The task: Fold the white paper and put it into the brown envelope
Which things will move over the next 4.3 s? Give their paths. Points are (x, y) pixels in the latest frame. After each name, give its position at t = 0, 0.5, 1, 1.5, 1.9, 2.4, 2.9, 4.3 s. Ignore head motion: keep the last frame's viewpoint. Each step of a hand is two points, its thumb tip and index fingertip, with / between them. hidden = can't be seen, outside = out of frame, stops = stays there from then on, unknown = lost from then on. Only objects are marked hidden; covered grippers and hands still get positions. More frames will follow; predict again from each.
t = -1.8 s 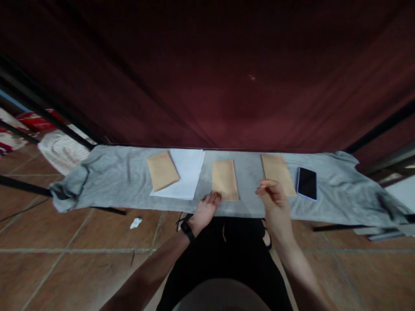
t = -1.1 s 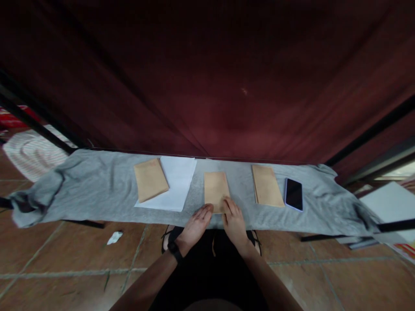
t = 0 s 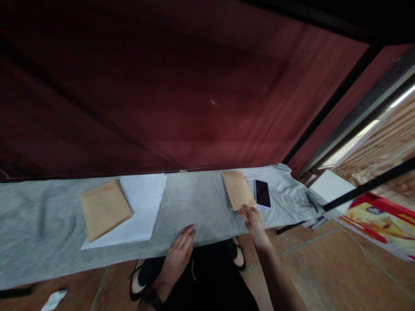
white paper sheet: (135, 209) (135, 209) (135, 209) (135, 209) (135, 209) (130, 202) (130, 203) (197, 212)
left hand: (189, 243)/(197, 236) (190, 243)/(197, 236) (189, 244)/(197, 236) (184, 235)/(187, 225) (148, 229)/(146, 226) (135, 228)/(132, 234) (125, 227)/(130, 227) (187, 254)/(196, 248)
right hand: (243, 206)/(247, 209) (245, 204)/(248, 209) (244, 204)/(245, 211) (235, 219)/(234, 216) (233, 226)/(229, 217) (233, 226)/(229, 216) (233, 226)/(229, 216) (226, 210)/(224, 203)

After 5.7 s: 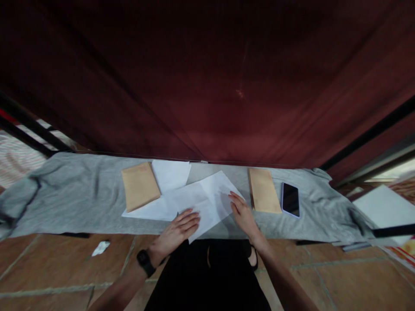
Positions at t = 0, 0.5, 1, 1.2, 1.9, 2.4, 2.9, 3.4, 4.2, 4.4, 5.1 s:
left hand: (192, 228)/(202, 229) (195, 208)/(197, 195) (195, 203)/(186, 192) (183, 207)/(175, 197) (189, 190)/(188, 186) (184, 198)/(179, 201) (197, 214)/(194, 213) (208, 199)/(208, 188) (201, 193)/(198, 183) (208, 210)/(207, 197) (187, 234)/(197, 221)
right hand: (233, 204)/(228, 196) (201, 197)/(199, 188) (219, 193)/(222, 183) (228, 193)/(233, 184) (229, 218)/(233, 206) (239, 203)/(242, 193) (223, 207)/(222, 195) (214, 201)/(214, 190) (227, 191)/(230, 181) (221, 206)/(222, 194) (235, 238)/(232, 220)

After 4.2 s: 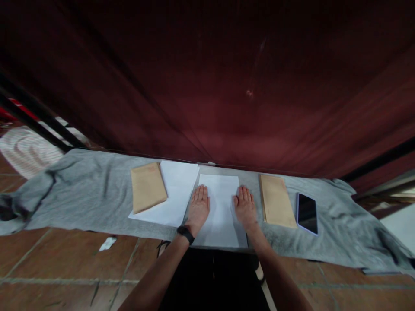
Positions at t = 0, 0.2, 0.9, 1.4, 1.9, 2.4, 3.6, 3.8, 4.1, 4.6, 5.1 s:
white paper sheet: (219, 208) (219, 208) (219, 210) (222, 219) (225, 214) (225, 205) (219, 213) (218, 212) (218, 212) (219, 215) (221, 217)
left hand: (209, 199)/(206, 188) (215, 218)/(215, 203) (193, 243)/(203, 230) (193, 256)/(204, 249) (200, 226)/(200, 230) (202, 209)/(202, 214) (199, 208)/(200, 209) (199, 206)/(199, 203) (194, 221)/(199, 209) (193, 244)/(201, 241) (194, 238)/(204, 234)
right hand: (237, 198)/(240, 188) (230, 215)/(231, 201) (244, 252)/(241, 231) (249, 253)/(243, 250) (252, 233)/(248, 229) (247, 212)/(247, 217) (250, 230)/(244, 217) (242, 253)/(235, 233) (250, 248)/(235, 235) (248, 251)/(240, 243) (250, 243)/(240, 236)

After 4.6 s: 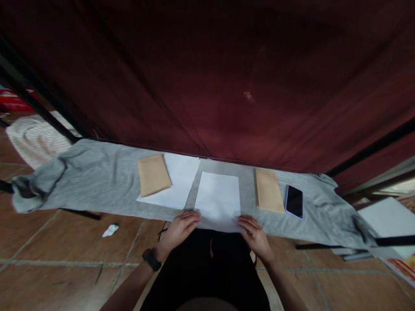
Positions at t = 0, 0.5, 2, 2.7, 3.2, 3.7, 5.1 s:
white paper sheet: (218, 200) (219, 202) (219, 200) (219, 200) (219, 199) (221, 190) (220, 185)
left hand: (195, 222)/(202, 220) (195, 218)/(204, 215) (212, 184)/(208, 175) (202, 228)/(205, 210) (197, 217)/(201, 217) (201, 190)/(200, 195) (204, 176)/(202, 176)
right hand: (242, 229)/(235, 222) (244, 223)/(235, 218) (235, 185)/(238, 178) (246, 218)/(245, 206) (244, 226)/(237, 222) (242, 197)/(240, 199) (239, 180)/(240, 180)

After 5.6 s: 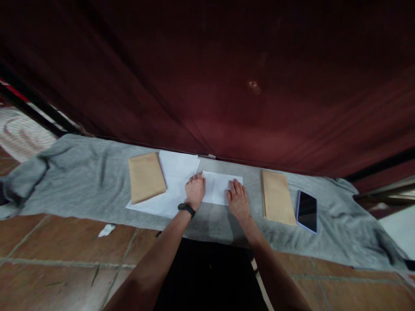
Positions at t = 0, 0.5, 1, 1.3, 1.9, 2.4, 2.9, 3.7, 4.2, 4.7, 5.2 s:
left hand: (202, 180)/(201, 177) (223, 191)/(223, 181) (220, 192)/(223, 180) (217, 190)/(214, 178) (213, 190)/(208, 178) (215, 188)/(210, 177) (222, 187)/(218, 176) (211, 188)/(207, 176) (212, 188)/(208, 176) (212, 188)/(208, 177) (208, 185)/(207, 175)
right hand: (228, 192)/(230, 183) (230, 191)/(231, 182) (222, 188)/(223, 179) (229, 190)/(233, 180) (222, 190)/(224, 179) (230, 190)/(234, 180) (230, 190)/(233, 180) (222, 188)/(226, 178) (243, 186)/(244, 178) (230, 178)/(229, 173) (239, 183)/(241, 187)

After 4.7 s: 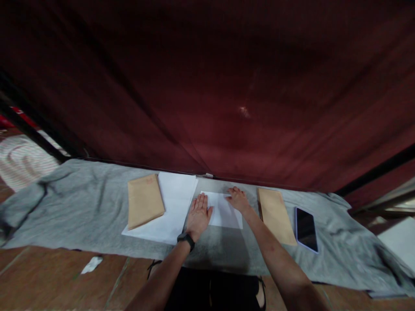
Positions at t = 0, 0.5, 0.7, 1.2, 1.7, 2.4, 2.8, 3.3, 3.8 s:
white paper sheet: (220, 210) (227, 208) (227, 217) (226, 222) (236, 205) (218, 229) stops
left hand: (211, 209)/(207, 197) (207, 205)/(206, 195) (207, 206)/(208, 196) (219, 220)/(220, 209) (226, 218)/(225, 207) (208, 225)/(209, 217) (239, 236)/(242, 227) (218, 210)/(218, 198) (219, 257)/(223, 238)
right hand: (228, 197)/(226, 192) (237, 202)/(239, 206) (242, 219)/(241, 222) (241, 231)/(240, 233) (249, 221)/(245, 216) (228, 256)/(225, 240) (228, 256)/(225, 242) (229, 255)/(225, 239) (225, 250)/(221, 233)

